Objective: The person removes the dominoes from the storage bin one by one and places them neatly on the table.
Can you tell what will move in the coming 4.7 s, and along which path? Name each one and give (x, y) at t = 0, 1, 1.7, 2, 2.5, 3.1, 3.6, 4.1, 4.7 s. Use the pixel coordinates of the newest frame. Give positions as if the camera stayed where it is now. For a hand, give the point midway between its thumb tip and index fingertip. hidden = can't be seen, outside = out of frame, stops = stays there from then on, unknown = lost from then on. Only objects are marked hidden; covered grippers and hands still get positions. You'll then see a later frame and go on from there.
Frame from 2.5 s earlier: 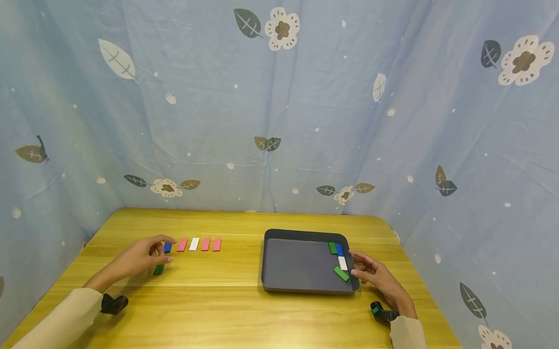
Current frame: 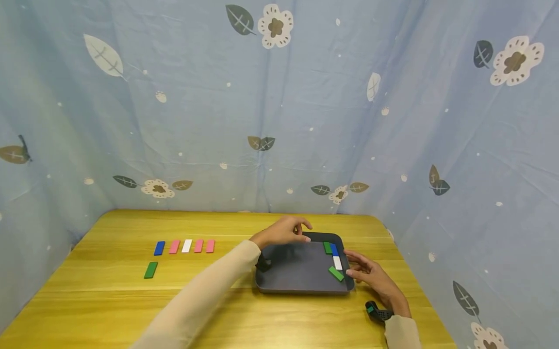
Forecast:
dark green domino: (328, 248) (328, 248) (328, 252) (328, 251) (327, 251) (324, 250) (321, 245) (311, 238) (298, 235)
left hand: (310, 236) (326, 243) (326, 251) (326, 252) (325, 252) (321, 251) (319, 247) (309, 240) (295, 238)

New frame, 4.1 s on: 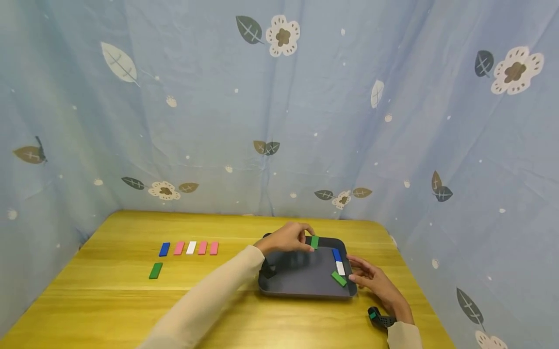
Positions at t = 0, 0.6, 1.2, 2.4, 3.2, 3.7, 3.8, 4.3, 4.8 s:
dark green domino: (314, 242) (301, 239) (277, 238) (230, 249) (196, 260) (181, 264) (178, 265) (174, 268) (173, 269)
left hand: (312, 244) (299, 241) (275, 240) (227, 251) (193, 260) (179, 264) (175, 265) (172, 268) (171, 268)

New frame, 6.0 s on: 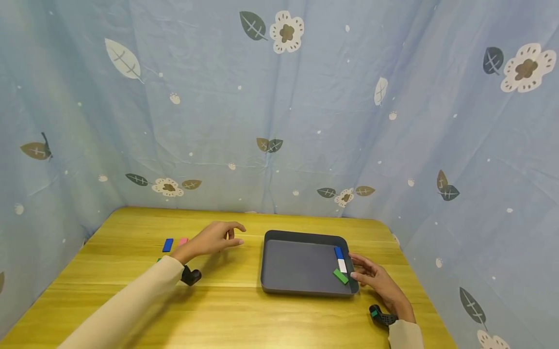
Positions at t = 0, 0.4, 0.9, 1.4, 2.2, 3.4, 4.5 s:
light green domino: (341, 276) (341, 276) (341, 276) (341, 276) (341, 276) (332, 271) (325, 268)
left hand: (242, 238) (260, 235) (286, 236) (309, 246) (328, 263) (323, 270) (323, 268)

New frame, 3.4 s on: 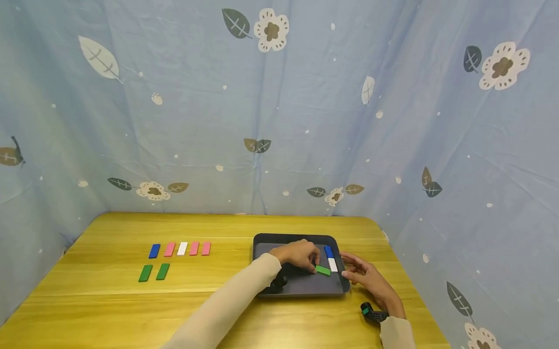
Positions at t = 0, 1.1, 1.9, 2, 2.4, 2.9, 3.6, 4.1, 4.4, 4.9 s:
light green domino: (323, 270) (316, 267) (313, 254) (310, 252) (296, 248) (283, 248) (256, 248) (234, 251) (219, 256) (201, 261)
left hand: (315, 270) (315, 268) (311, 255) (308, 253) (294, 249) (281, 249) (254, 249) (232, 251) (217, 256) (197, 261)

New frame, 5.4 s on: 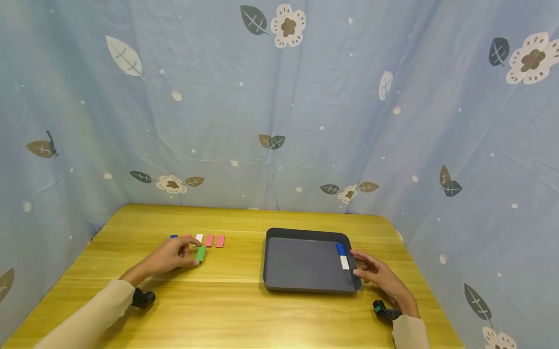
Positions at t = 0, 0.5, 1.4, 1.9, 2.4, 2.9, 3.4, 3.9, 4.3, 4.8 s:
left hand: (197, 255) (192, 257) (202, 251) (236, 239) (266, 234) (293, 235) (310, 237) (324, 241) (329, 245) (334, 251)

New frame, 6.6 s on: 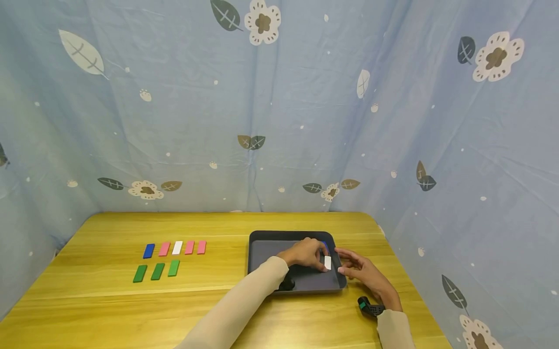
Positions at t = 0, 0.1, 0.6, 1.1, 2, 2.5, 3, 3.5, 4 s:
white domino: (328, 263) (326, 263) (320, 255) (308, 244) (283, 242) (269, 242) (251, 247) (233, 252) (214, 259)
left hand: (325, 264) (325, 264) (318, 256) (306, 246) (281, 244) (266, 245) (249, 249) (230, 254) (210, 261)

